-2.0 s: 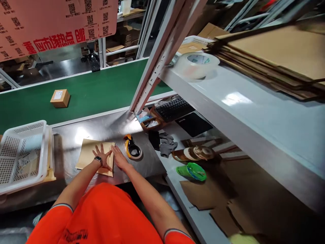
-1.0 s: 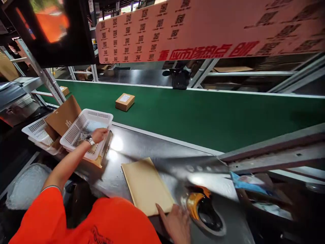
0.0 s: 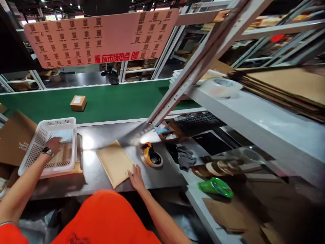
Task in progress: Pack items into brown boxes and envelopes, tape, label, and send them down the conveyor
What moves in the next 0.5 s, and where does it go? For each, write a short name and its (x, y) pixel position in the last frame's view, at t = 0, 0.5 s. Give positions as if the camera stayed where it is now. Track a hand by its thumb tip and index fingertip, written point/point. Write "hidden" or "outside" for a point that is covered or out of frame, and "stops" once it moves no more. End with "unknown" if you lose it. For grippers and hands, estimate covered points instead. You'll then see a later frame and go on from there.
white shipping label: (63, 145) (139, 172)
left hand: (61, 142)/(63, 142) (129, 166)/(135, 159)
right hand: (127, 168)/(130, 165) (143, 177)/(138, 179)

